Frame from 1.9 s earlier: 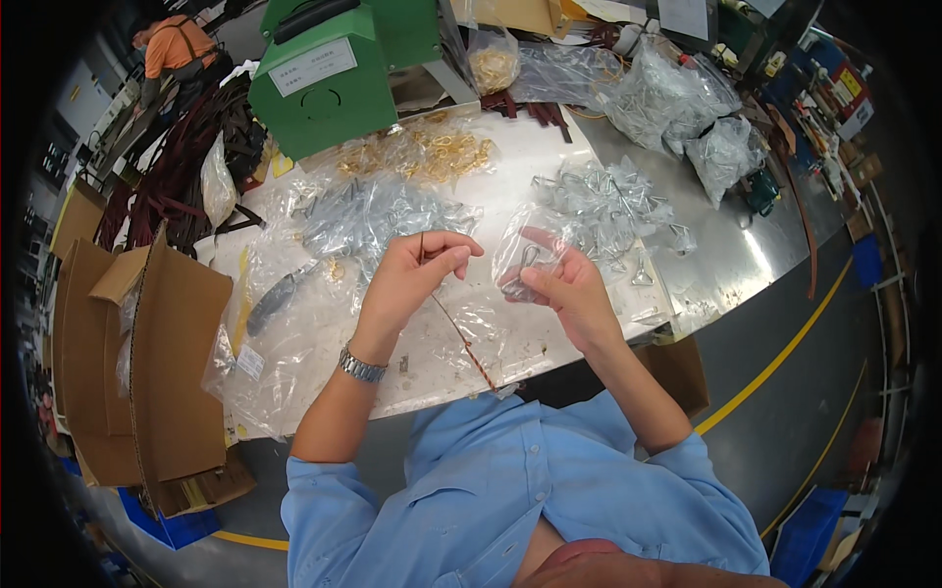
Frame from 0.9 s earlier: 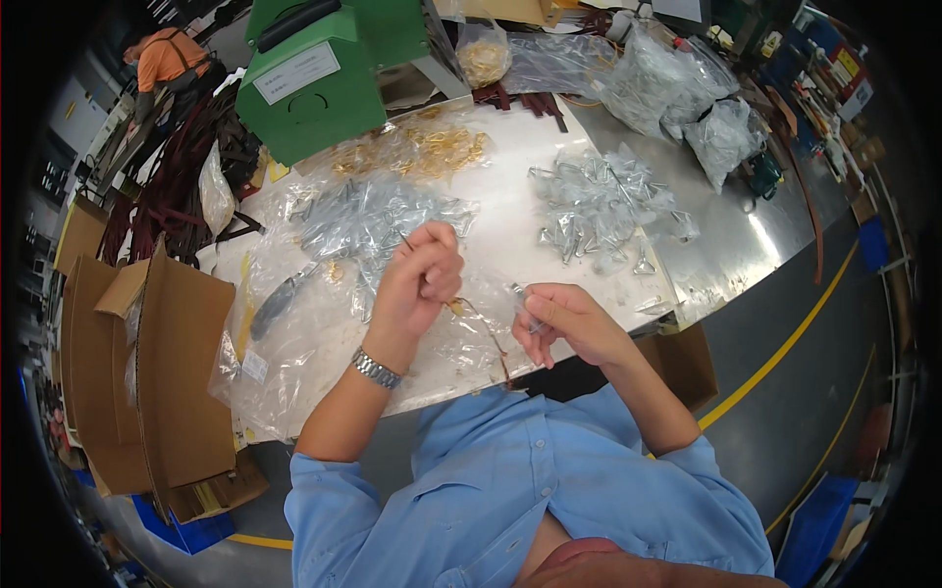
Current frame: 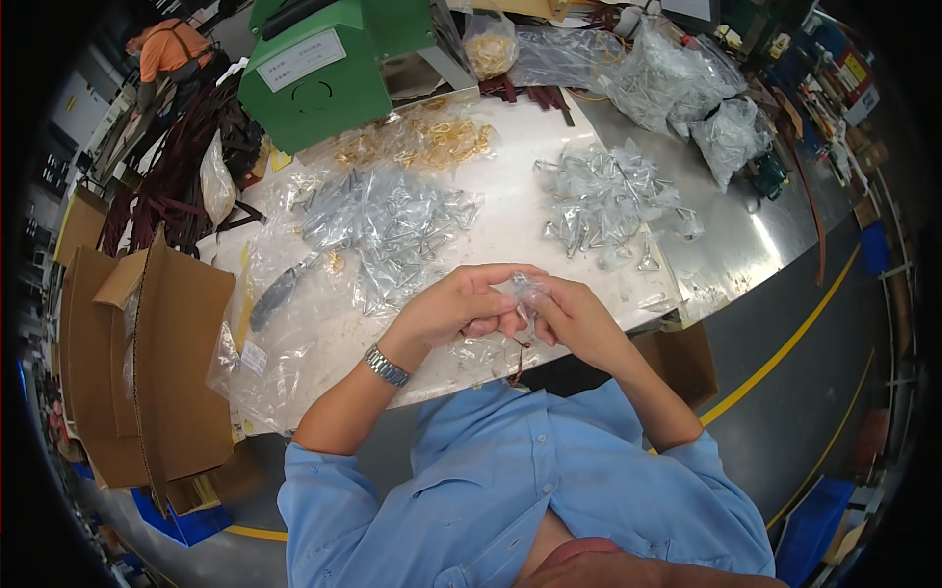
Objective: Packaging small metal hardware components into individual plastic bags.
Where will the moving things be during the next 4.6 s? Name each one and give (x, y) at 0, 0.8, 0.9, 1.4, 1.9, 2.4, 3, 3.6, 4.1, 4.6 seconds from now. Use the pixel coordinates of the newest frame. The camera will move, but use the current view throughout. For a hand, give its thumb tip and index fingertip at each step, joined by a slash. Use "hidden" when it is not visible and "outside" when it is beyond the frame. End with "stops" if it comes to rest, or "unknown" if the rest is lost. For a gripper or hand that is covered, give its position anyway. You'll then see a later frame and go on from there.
thin metal pick with red cord and tag: (517, 341) (435, 293) (433, 294) (423, 289) (452, 303) (477, 316) (476, 318) (475, 308) (472, 327) (479, 316)
small clear bag with metal triangle ring: hidden (457, 228) (456, 226) (455, 225) (497, 239) (515, 244) (514, 258) (529, 246) (522, 248) (512, 253)
left hand: (515, 304)/(542, 280) (439, 215)/(454, 211) (438, 215)/(454, 213) (428, 209)/(443, 206) (480, 247)/(482, 247) (505, 261)/(515, 266) (514, 271)/(522, 274) (498, 255)/(511, 251) (500, 262)/(489, 274) (499, 260)/(505, 278)
right hand: (533, 297)/(523, 309) (485, 236)/(472, 221) (480, 236)/(474, 226) (491, 234)/(483, 225) (506, 216)/(502, 213) (525, 219)/(516, 228) (537, 231)/(505, 238) (561, 216)/(523, 223) (554, 222)/(513, 225) (520, 249)/(502, 232)

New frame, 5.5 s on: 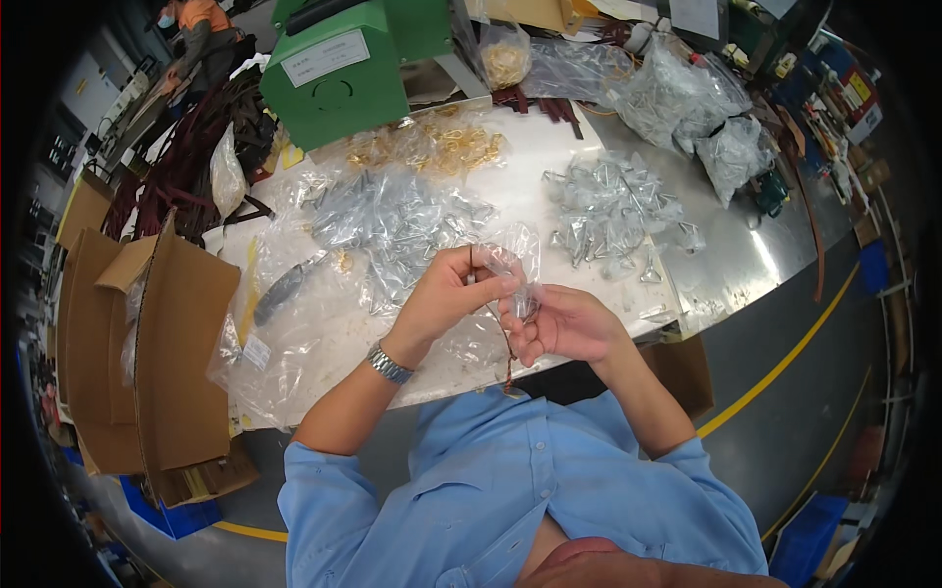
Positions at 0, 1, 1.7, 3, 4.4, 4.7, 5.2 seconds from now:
thin metal pick with red cord and tag: (495, 316) (504, 336) (474, 312) (441, 298) (449, 306) (446, 304) (468, 295)
small clear bag with metal triangle ring: (517, 279) (550, 301) (630, 202) hidden hidden hidden hidden
small clear bag with metal triangle ring: hidden hidden hidden hidden (472, 196) (484, 173) (505, 242)
left hand: (509, 283)/(513, 274) (515, 300)/(541, 271) (503, 266)/(521, 256) (454, 226)/(467, 224) (460, 244)/(459, 246) (458, 235)/(458, 236) (488, 242)/(478, 206)
right hand: (535, 286)/(500, 301) (554, 300)/(552, 322) (620, 206)/(623, 178) (499, 224)/(500, 218) (501, 210)/(497, 204) (507, 185)/(504, 177) (524, 239)/(527, 239)

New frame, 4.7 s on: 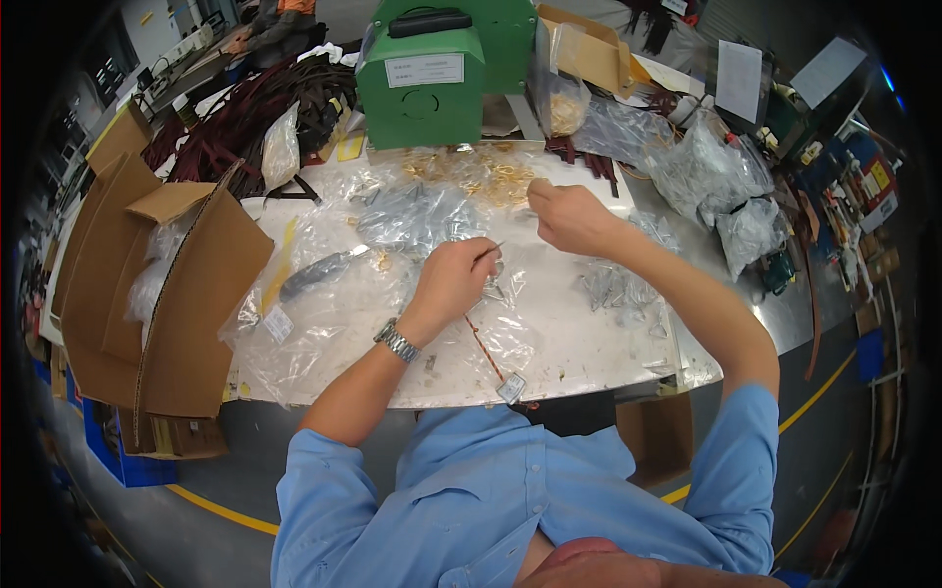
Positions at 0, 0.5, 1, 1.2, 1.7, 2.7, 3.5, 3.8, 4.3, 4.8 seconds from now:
thin metal pick with red cord and tag: (469, 322) (495, 316) (511, 338) (520, 346) (515, 346) (507, 335) (496, 333) (506, 342) (503, 341) (501, 351)
small clear bag with metal triangle ring: (527, 210) (539, 274) (545, 292) (550, 287) (550, 295) (563, 290) (561, 290) (550, 297) (542, 313) (523, 320)
left hand: (494, 261)/(493, 263) (524, 272)/(520, 238) (538, 303)/(537, 306) (540, 303)/(541, 305) (548, 309)/(549, 317) (536, 287)/(543, 290) (531, 286)/(528, 303) (538, 300)/(534, 318) (530, 293)/(536, 295) (523, 303)/(528, 302)
right hand: (545, 226)/(544, 218) (557, 275)/(559, 276) (560, 275)/(532, 285) (576, 267)/(545, 273) (575, 274)/(544, 265) (604, 271)/(565, 270) (594, 279)/(567, 275) (562, 291)/(541, 282) (553, 318)/(536, 289) (522, 327)/(517, 328)

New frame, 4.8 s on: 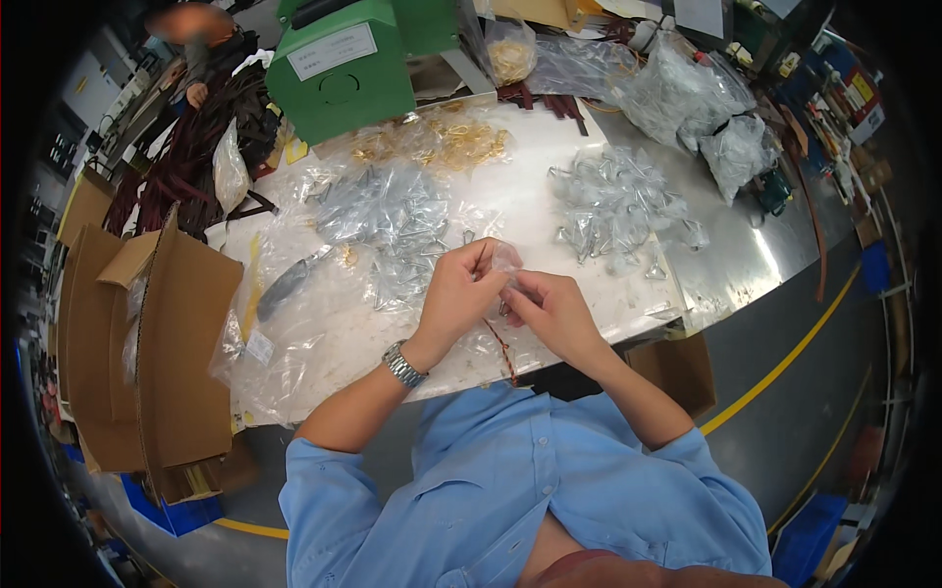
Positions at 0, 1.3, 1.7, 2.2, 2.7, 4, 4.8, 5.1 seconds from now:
thin metal pick with red cord and tag: (489, 323) (493, 328) (485, 324) (489, 333) (437, 290) (461, 303) (457, 285) (482, 298)
small clear bag with metal triangle ring: (506, 287) (530, 278) (548, 290) (532, 289) hidden hidden hidden hidden
small clear bag with metal triangle ring: hidden hidden hidden hidden hidden (491, 260) (528, 229) (524, 240)
left hand: (503, 268)/(508, 266) (507, 282)/(529, 258) (509, 276)/(534, 254) (522, 292)/(542, 274) (435, 204)/(452, 201) (476, 248)/(471, 232) (467, 213)/(467, 203) (500, 242)/(505, 248)
right hand: (506, 294)/(502, 295) (538, 282)/(523, 292) (551, 284)/(537, 295) (538, 292)/(523, 304) (597, 202)/(606, 182) (511, 262)/(496, 251) (542, 227)/(538, 220) (546, 221)/(537, 219)

